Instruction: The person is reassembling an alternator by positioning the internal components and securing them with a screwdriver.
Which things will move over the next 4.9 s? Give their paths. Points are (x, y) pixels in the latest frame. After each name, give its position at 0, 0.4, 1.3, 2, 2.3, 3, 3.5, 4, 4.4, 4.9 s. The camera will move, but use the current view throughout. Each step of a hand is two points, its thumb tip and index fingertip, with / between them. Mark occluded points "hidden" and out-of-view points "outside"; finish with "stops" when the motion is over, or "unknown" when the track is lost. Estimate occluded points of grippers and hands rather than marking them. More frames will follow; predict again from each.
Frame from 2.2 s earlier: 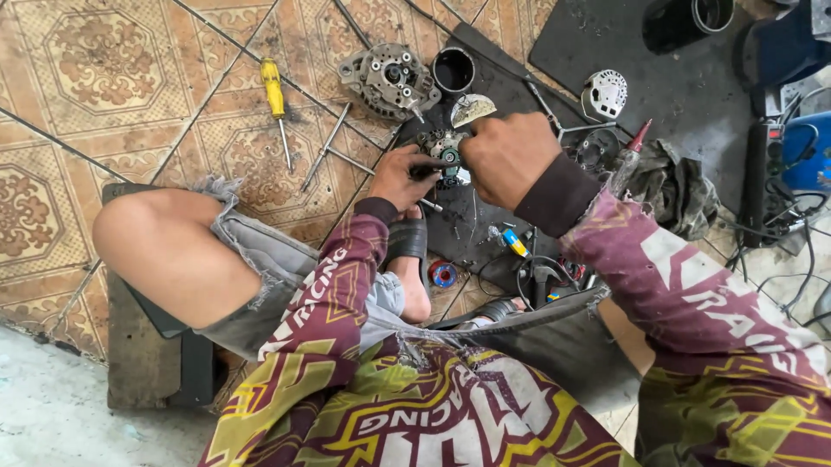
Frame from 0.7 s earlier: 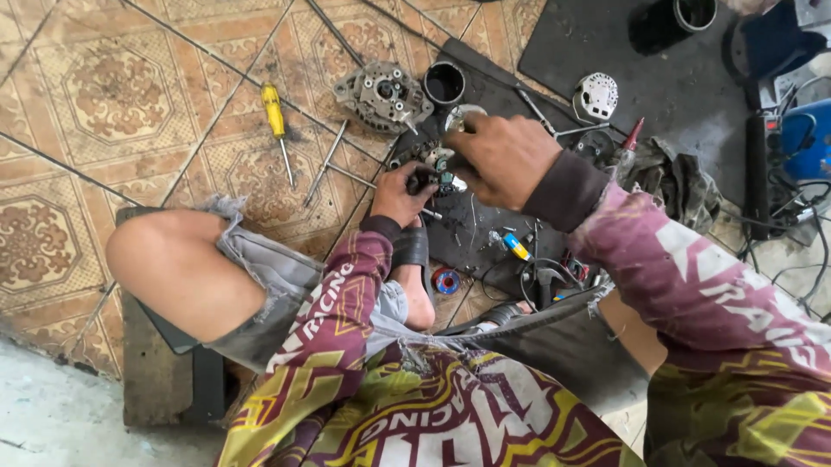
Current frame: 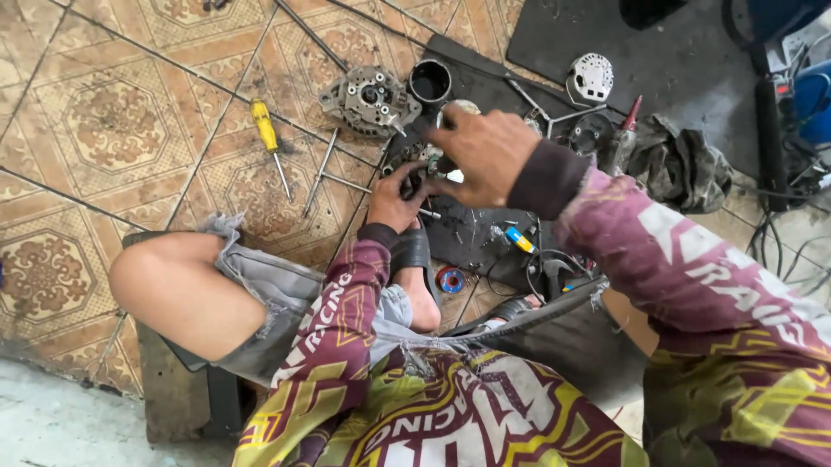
black and yellow screwdriver: (445, 163) (444, 157) (445, 152) (446, 154) (444, 151) (454, 147) (443, 151) (449, 163) (446, 158) (447, 154)
right hand: (431, 173)/(451, 143) (440, 172)/(462, 151) (427, 151)/(458, 132) (439, 156)/(464, 140) (435, 150)/(465, 140) (428, 153)/(466, 128) (444, 147)/(468, 143) (446, 176)/(457, 151) (444, 158)/(466, 141) (445, 165)/(449, 127)

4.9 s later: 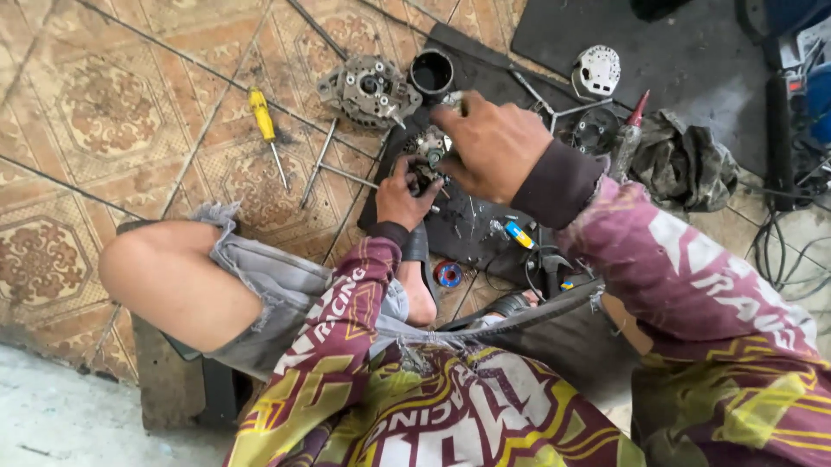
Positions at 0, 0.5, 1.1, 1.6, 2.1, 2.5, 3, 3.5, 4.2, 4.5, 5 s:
black and yellow screwdriver: (448, 150) (445, 145) (453, 140) (446, 150) (448, 155) (510, 133) (558, 174) (541, 175) (524, 181) (521, 182) (489, 149)
left hand: (440, 180)/(420, 165) (438, 181)/(420, 164) (439, 181)/(418, 163) (439, 181)/(418, 163) (441, 183)/(417, 166) (406, 176)/(404, 178) (411, 182)/(419, 186) (409, 192)/(419, 186) (412, 192)/(418, 192) (414, 192)/(420, 194) (413, 175)/(438, 161)
right hand: (447, 162)/(450, 122) (443, 136)/(470, 124) (440, 139)/(474, 126) (447, 156)/(467, 138) (444, 166)/(457, 136) (503, 135)/(519, 120) (580, 167)/(585, 157) (562, 171)/(567, 161) (545, 195)/(539, 172) (546, 202)/(528, 182) (502, 155)/(497, 138)

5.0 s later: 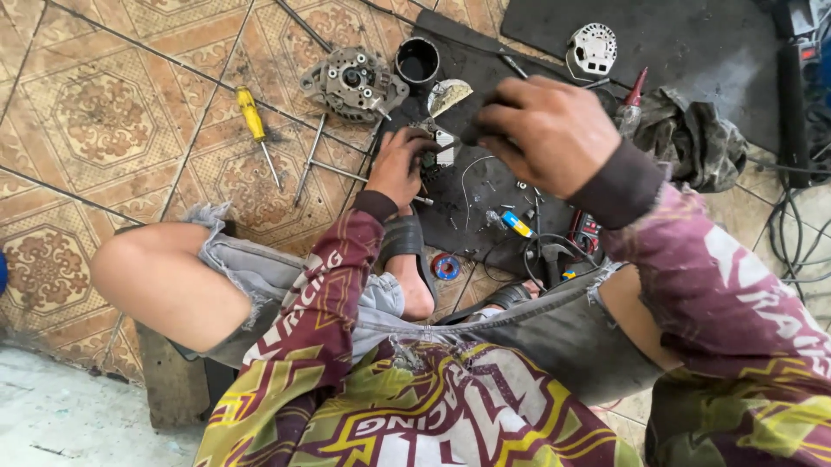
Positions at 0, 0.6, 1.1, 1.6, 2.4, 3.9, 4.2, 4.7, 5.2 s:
black and yellow screwdriver: (478, 134) (466, 135) (459, 133) (444, 149) (456, 138) (444, 142) (443, 131) (445, 123) (462, 122)
left hand: (411, 164)/(435, 149) (420, 170)/(439, 148) (431, 167)/(438, 146) (435, 168)/(429, 134) (426, 168)/(427, 132) (430, 161)/(420, 136) (429, 163)/(416, 147) (427, 165)/(414, 149) (431, 170)/(430, 136)
right hand: (491, 139)/(485, 122) (475, 144)/(463, 126) (464, 141)/(466, 133) (449, 155)/(458, 165) (459, 152)/(461, 110) (419, 136)/(448, 106) (422, 135)/(462, 110) (438, 124)/(472, 123) (461, 137)/(458, 103)

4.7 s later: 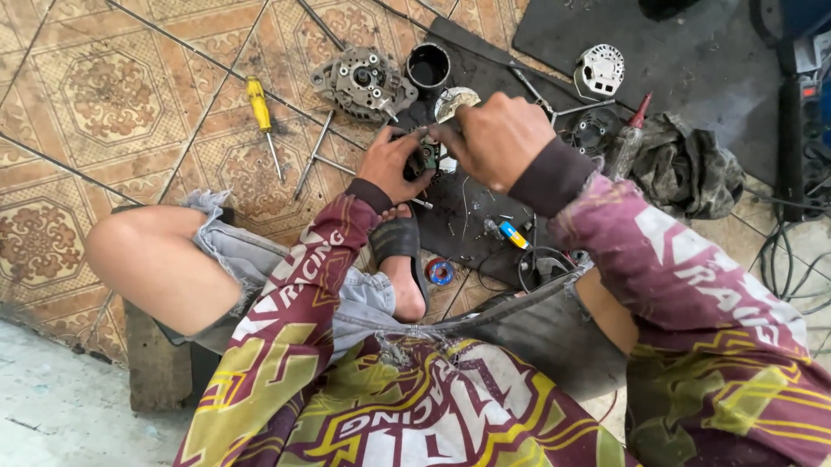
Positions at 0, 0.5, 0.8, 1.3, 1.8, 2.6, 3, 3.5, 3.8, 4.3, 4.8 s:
black and yellow screwdriver: (451, 132) (467, 132) (464, 136) (454, 149) (451, 139) (437, 154) (439, 150) (443, 149) (432, 155) (424, 159) (423, 152)
left hand: (428, 174)/(416, 158) (432, 178)/(433, 146) (430, 180)/(432, 149) (433, 187)/(429, 155) (435, 192)/(431, 156) (439, 192)/(430, 156) (440, 192)/(434, 153) (439, 190)/(433, 153) (439, 190)/(430, 154) (442, 185)/(434, 143) (442, 191)/(438, 145)
right hand: (444, 132)/(475, 134) (465, 146)/(464, 114) (464, 148)/(465, 123) (455, 163)/(455, 139) (460, 160)/(453, 139) (440, 165)/(430, 146) (438, 159)/(429, 139) (442, 160)/(432, 136) (436, 164)/(427, 147) (441, 176)/(439, 156) (449, 164)/(417, 152)

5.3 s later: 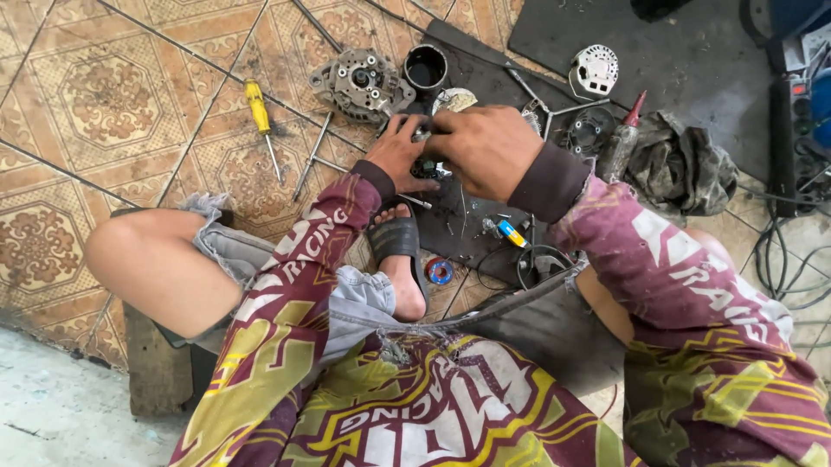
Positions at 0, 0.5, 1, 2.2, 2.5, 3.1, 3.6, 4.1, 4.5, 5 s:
black and yellow screwdriver: (434, 143) (489, 134) (473, 140) (472, 140) (477, 137) (474, 142) (473, 143) (466, 148) (472, 143) (471, 143)
left hand: (433, 185)/(432, 149) (423, 165)/(433, 154) (423, 167)/(427, 148) (432, 171)/(428, 158) (431, 172)/(429, 159) (428, 173)/(427, 154) (427, 174)/(427, 157) (434, 180)/(434, 164) (431, 185)/(431, 161) (437, 173)/(434, 157)
right hand: (452, 159)/(444, 152) (494, 146)/(484, 126) (474, 150)/(466, 132) (478, 150)/(466, 132) (480, 146)/(473, 132) (479, 151)/(470, 136) (481, 153)/(471, 139) (476, 155)/(473, 159) (489, 149)/(476, 146) (485, 148)/(473, 143)

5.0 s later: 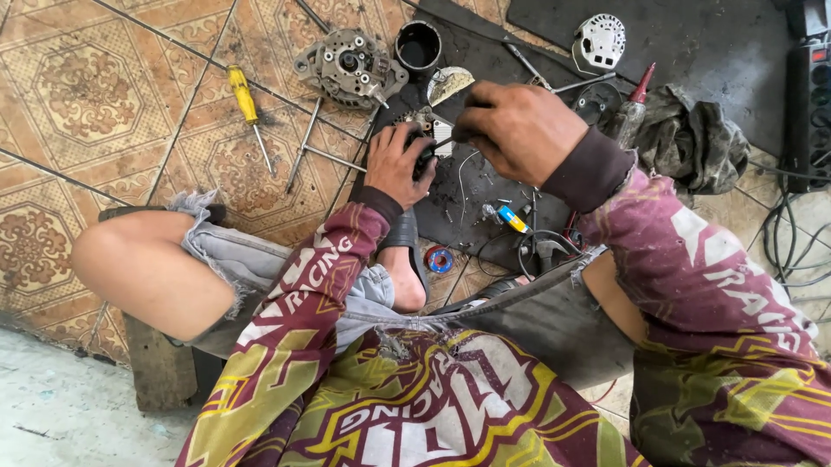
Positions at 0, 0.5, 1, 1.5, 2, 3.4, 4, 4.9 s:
black and yellow screwdriver: (465, 132) (465, 135) (474, 137) (471, 153) (436, 126) (451, 132) (454, 131) (447, 129)
right hand: (480, 137)/(467, 132) (470, 142)/(471, 143) (483, 147)/(476, 133) (469, 162)/(463, 169) (434, 124)/(451, 102) (477, 147)/(431, 102) (468, 150)/(438, 105) (449, 133)/(454, 112)

